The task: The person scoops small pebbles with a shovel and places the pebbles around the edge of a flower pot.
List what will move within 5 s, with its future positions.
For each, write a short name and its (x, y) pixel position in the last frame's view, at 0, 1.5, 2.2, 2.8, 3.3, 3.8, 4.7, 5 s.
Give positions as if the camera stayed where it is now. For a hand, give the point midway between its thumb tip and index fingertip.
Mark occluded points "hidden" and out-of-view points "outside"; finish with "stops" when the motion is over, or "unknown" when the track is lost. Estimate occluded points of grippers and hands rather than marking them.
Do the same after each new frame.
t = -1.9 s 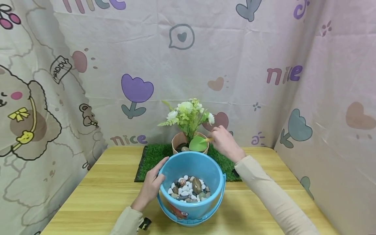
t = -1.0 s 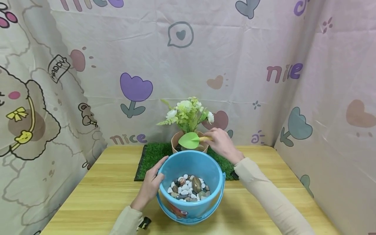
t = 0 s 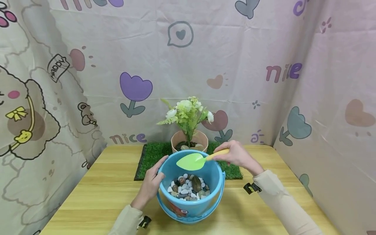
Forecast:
green toy shovel with yellow handle: (203, 159) (211, 165) (209, 175) (203, 179) (203, 180) (196, 182) stops
large brown pebble: (196, 184) (196, 184) (191, 188) (184, 194) (182, 194) (173, 192) (171, 189) (171, 188)
right hand: (210, 158) (211, 167) (209, 174) (203, 176) (203, 176) (198, 177) (197, 181) (196, 180)

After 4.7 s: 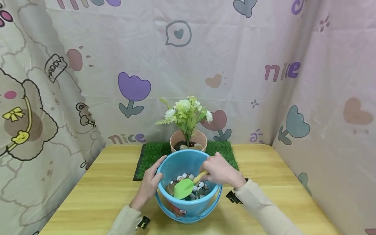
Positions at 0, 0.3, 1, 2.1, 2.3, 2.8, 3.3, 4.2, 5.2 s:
green toy shovel with yellow handle: (193, 182) (192, 181) (192, 175) (194, 170) (196, 169) (198, 166) (202, 163) (207, 148) (206, 145)
large brown pebble: (170, 189) (170, 188) (169, 178) (171, 168) (173, 165) (176, 161) (185, 160) (194, 143) hidden
right hand: (196, 181) (195, 180) (196, 175) (201, 170) (202, 170) (205, 167) (208, 164) (212, 150) (209, 146)

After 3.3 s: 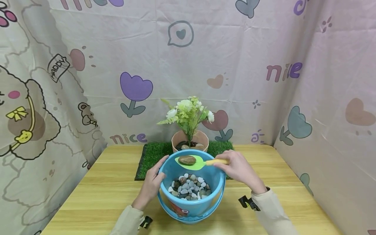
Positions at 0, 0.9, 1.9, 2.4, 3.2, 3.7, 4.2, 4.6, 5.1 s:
green toy shovel with yellow handle: (204, 163) (209, 148) (208, 145) (208, 144) (210, 147) (210, 151) (212, 153) (224, 155) (235, 168)
large brown pebble: (187, 160) (196, 143) hidden hidden hidden hidden hidden (196, 143) (196, 143)
right hand: (210, 164) (214, 150) (211, 146) (211, 146) (213, 150) (212, 158) (212, 163) (222, 167) (233, 180)

